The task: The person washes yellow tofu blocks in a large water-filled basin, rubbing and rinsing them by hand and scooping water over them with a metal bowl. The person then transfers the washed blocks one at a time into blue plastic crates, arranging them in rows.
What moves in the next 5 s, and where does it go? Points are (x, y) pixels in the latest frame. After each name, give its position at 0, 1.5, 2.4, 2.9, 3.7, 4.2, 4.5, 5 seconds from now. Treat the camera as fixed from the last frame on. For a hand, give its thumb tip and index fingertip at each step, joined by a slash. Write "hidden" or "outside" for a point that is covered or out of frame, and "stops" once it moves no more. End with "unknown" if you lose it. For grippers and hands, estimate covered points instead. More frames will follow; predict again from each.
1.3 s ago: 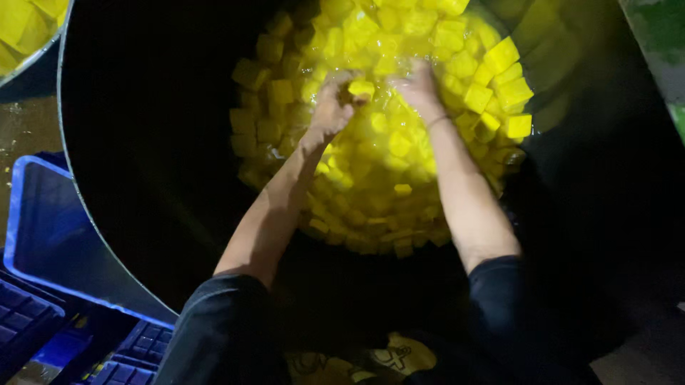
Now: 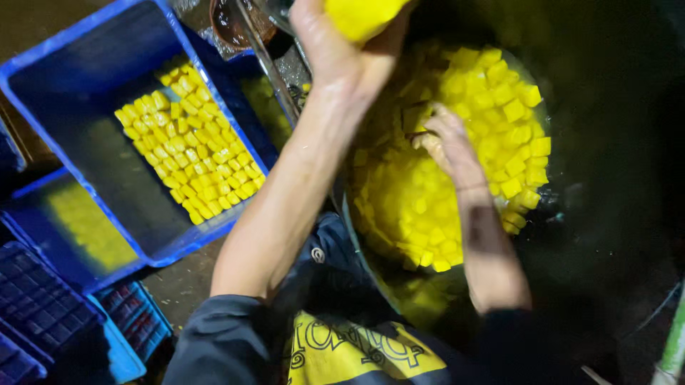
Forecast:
brass-colored metal bowl: hidden hidden hidden hidden (390, 322) (268, 237) (221, 159) (205, 146)
left hand: outside (210, 160)/(186, 162) (294, 191)/(281, 163) unknown
right hand: (422, 112)/(415, 100) (185, 133)/(184, 123) (439, 277)/(439, 277) (465, 254)/(463, 253) (380, 363)/(376, 352) (287, 277)/(293, 259) (254, 192)/(256, 173) (236, 171)/(236, 128)

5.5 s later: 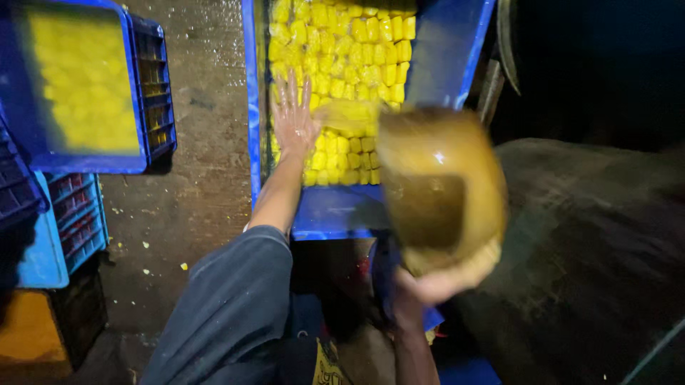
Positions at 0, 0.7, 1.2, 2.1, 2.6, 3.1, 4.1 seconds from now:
brass-colored metal bowl: (441, 187) outside hidden hidden hidden hidden hidden
left hand: (327, 112)/(306, 74) outside outside/(503, 383) (499, 373)/(494, 365) (587, 339)/(611, 333) (472, 255)/(477, 252) (510, 241)/(517, 247)
right hand: (389, 250)/(483, 251) outside (496, 384)/outside outside outside (520, 298)/(527, 289) (557, 237)/(573, 226)

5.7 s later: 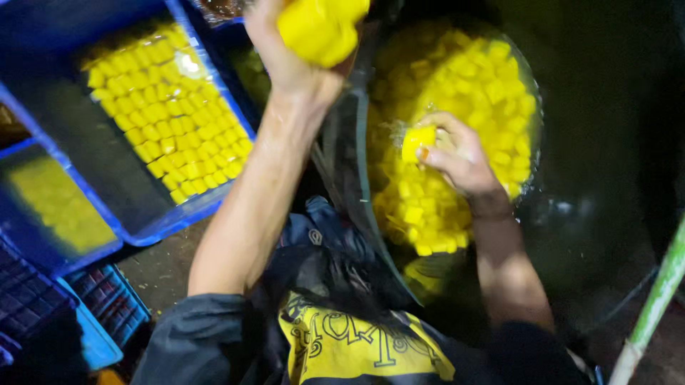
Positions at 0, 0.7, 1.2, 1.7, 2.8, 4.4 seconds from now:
stack of yellow tofu blocks: (321, 28) (233, 154) (250, 163) hidden hidden hidden
yellow tofu block: (418, 143) (227, 156) (249, 165) hidden hidden hidden
left hand: (280, 4)/outside (191, 141)/(239, 129) (236, 144)/(250, 154) (460, 108)/(450, 95) (387, 161)/(396, 154) outside
right hand: (422, 155)/(417, 128) (215, 166)/(222, 153) (230, 166)/(238, 148) (411, 208)/(423, 186) (446, 122)/(456, 102) (424, 151)/(415, 127)

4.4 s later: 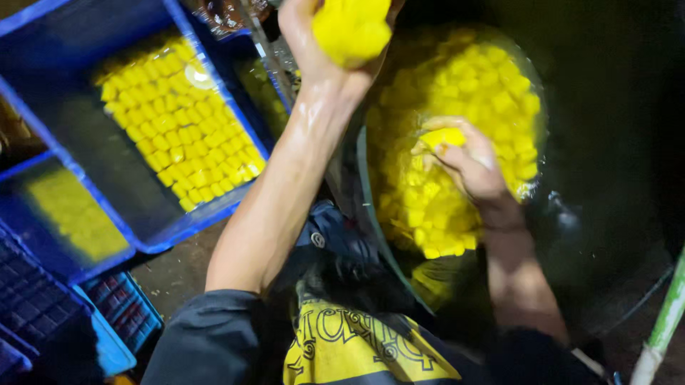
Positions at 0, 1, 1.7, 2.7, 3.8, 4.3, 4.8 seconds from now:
stack of yellow tofu blocks: (352, 28) (201, 193) hidden hidden hidden hidden hidden
stack of yellow tofu blocks: hidden hidden hidden hidden (446, 133) (480, 90) (314, 38)
left hand: outside (169, 197)/(187, 188) (269, 56)/(255, 46) (407, 180)/(417, 170) (451, 115)/(461, 112) (478, 59)/(492, 61) (270, 1)/outside
right hand: (442, 150)/(432, 127) (188, 202)/(205, 179) (262, 257)/(255, 206) (477, 168)/(467, 166) (458, 140)/(464, 133) (449, 153)/(451, 150) (398, 176)/(394, 146)

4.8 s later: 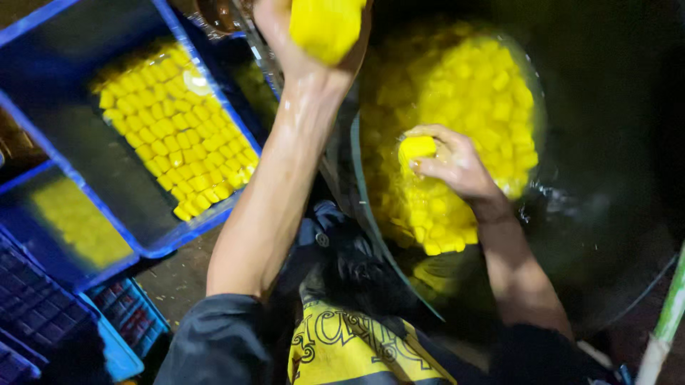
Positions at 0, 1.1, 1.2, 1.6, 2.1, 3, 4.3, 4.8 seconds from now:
stack of yellow tofu blocks: (325, 27) (242, 169) (245, 169) hidden hidden hidden hidden hidden
left hand: outside (220, 149)/(238, 157) (226, 151)/(243, 161) (216, 90)/(216, 91) (441, 205)/(443, 199) (410, 172)/(421, 170) unknown
right hand: (413, 167)/(407, 137) (221, 170)/(235, 139) (222, 163)/(239, 137) (228, 209)/(234, 182) (434, 215)/(443, 210) (459, 145)/(469, 144) (414, 146)/(426, 140) (356, 189)/(353, 143)

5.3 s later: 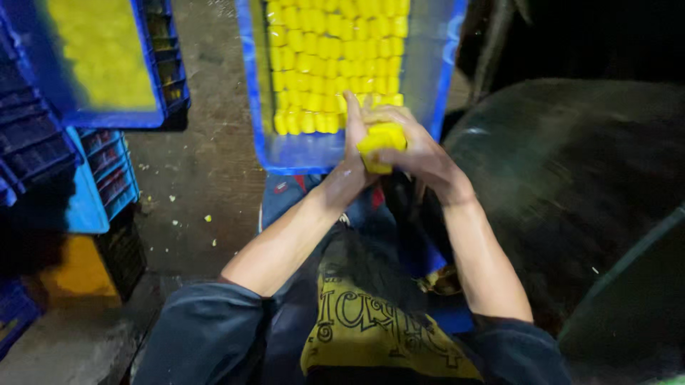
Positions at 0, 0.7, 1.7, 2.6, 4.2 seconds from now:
stack of yellow tofu blocks: (377, 141) (323, 111) hidden hidden hidden
yellow tofu block: (383, 148) (326, 122) hidden hidden hidden
left hand: (347, 95)/(382, 89) (313, 85)/(310, 90) (473, 207)/(467, 206) (503, 163)/(501, 160) unknown
right hand: (373, 160)/(370, 114) (314, 95)/(318, 84) (483, 218)/(483, 215) (536, 167)/(538, 162) (557, 217)/(566, 192)

